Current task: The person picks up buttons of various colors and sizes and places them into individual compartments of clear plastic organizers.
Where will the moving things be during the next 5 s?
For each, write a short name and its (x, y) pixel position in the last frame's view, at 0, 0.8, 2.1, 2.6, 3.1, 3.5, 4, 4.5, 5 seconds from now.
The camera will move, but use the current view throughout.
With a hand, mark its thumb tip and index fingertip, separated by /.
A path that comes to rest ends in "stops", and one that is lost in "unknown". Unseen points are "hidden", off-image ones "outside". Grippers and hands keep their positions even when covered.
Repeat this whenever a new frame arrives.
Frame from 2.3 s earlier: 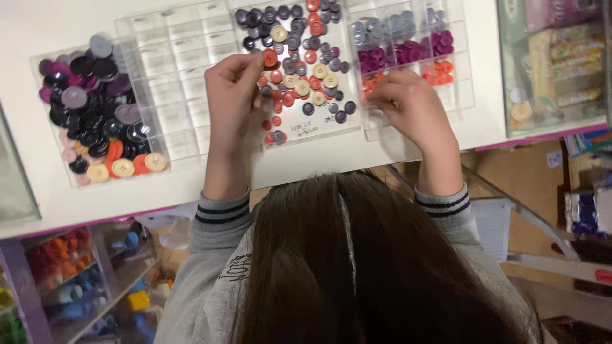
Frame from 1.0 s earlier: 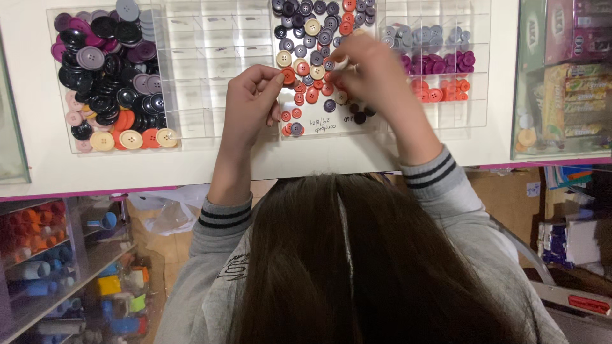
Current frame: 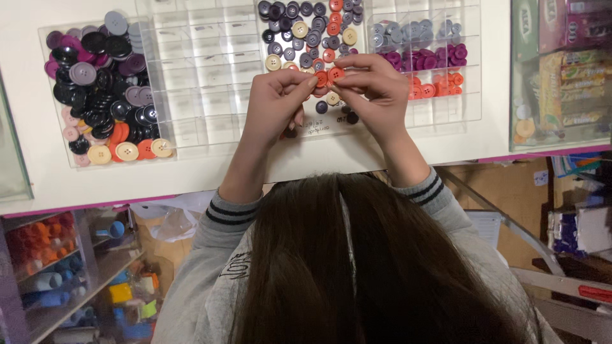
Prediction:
orange four-hole button: (320, 79) (358, 87) (270, 90) (280, 92) (313, 84) (325, 85) (330, 86) (338, 78) (286, 69)
orange four-hole button: (336, 75) (364, 86) hidden hidden hidden hidden hidden hidden hidden
orange four-hole button: hidden hidden hidden hidden (328, 82) (329, 84) (334, 83) (411, 76) hidden
left hand: (315, 79)/(321, 82) (352, 86)/(359, 90) (264, 92)/(271, 95) (273, 92)/(280, 96) (305, 84)/(311, 89) (319, 87)/(324, 90) (327, 89)/(333, 86) (332, 76)/(336, 80) (280, 71)/(287, 71)
right hand: (333, 84)/(337, 80) (360, 93)/(384, 60) (307, 99)/(300, 89) (302, 94)/(304, 94) (332, 85)/(339, 78) (333, 85)/(339, 80) (337, 84)/(345, 79) (414, 77)/(415, 73) (321, 90)/(323, 82)

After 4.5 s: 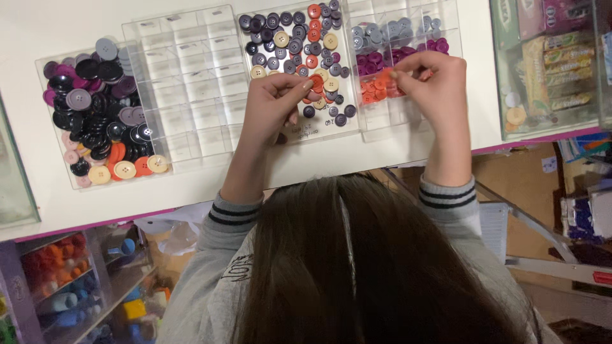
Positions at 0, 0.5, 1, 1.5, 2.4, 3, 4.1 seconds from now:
orange four-hole button: (316, 83) (263, 78) (243, 91) (293, 95) (335, 96) (346, 80) (235, 95)
orange four-hole button: hidden hidden hidden (303, 95) (340, 94) (389, 82) hidden
left hand: (309, 82)/(314, 85) (257, 81)/(265, 81) (237, 94)/(244, 94) (287, 95)/(295, 100) (330, 93)/(336, 98) (343, 81)/(346, 84) (229, 97)/(238, 98)
right hand: (392, 75)/(392, 71) (304, 96)/(306, 88) (291, 103)/(295, 97) (310, 103)/(308, 101) (332, 101)/(346, 101) (387, 89)/(399, 78) (281, 82)/(272, 75)

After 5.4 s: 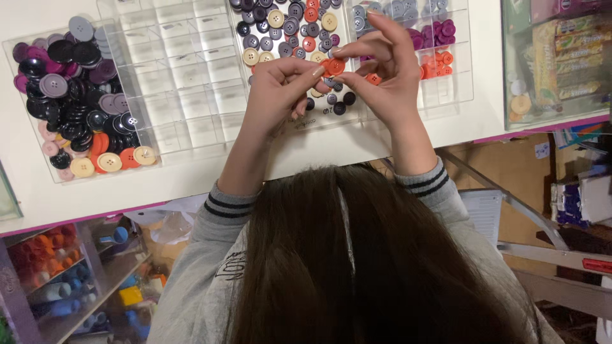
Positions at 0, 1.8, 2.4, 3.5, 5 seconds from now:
orange four-hole button: (327, 68) (263, 62) (261, 51) (304, 78) (273, 71)
orange four-hole button: hidden hidden (298, 28) (309, 74) hidden
left hand: (321, 69)/(326, 74) (257, 69)/(263, 73) (258, 53)/(264, 52) (302, 84)/(303, 77) (269, 76)/(274, 75)

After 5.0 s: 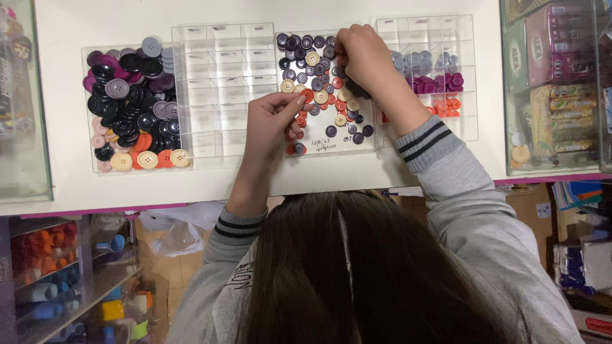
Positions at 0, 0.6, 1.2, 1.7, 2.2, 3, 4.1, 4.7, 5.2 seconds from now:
orange four-hole button: (307, 96) (313, 97) (323, 98) (337, 101) (342, 91) (303, 96) (325, 108) (334, 112) (314, 100)
orange four-hole button: hidden (330, 90) (329, 98) (342, 98) (407, 105) hidden hidden hidden hidden
orange four-hole button: (346, 53) (346, 53) (346, 53) (346, 53) (346, 53) hidden (339, 106) (338, 110) (399, 106)
left hand: (303, 99)/(306, 99) (309, 98)/(312, 99) (319, 101)/(323, 100) (336, 103)/(341, 102) (338, 93)/(340, 93) (300, 99)/(303, 100) (320, 109)/(322, 107) (330, 115)/(332, 112) (310, 103)/(314, 102)
right hand: (351, 57)/(341, 52) (334, 90)/(337, 84) (330, 99)/(337, 93) (341, 101)/(343, 96) (403, 96)/(401, 93) (346, 56)/(344, 52) (348, 106)/(356, 98) (345, 112)/(356, 102) (403, 107)/(413, 99)

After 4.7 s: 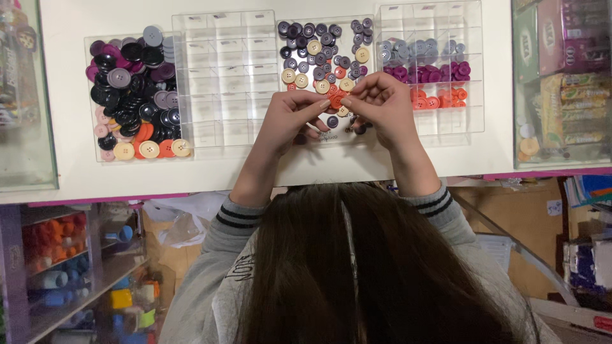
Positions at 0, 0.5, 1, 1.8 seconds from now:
orange four-hole button: (333, 100) (313, 88) (298, 82) (296, 82)
orange four-hole button: (338, 98) (402, 94) hidden hidden
left hand: (329, 103)/(331, 100) (308, 91)/(312, 90) (291, 87)/(296, 86) (291, 86)/(296, 87)
right hand: (344, 100)/(356, 90) (406, 95)/(416, 87) (345, 68)/(343, 70) (350, 70)/(340, 65)

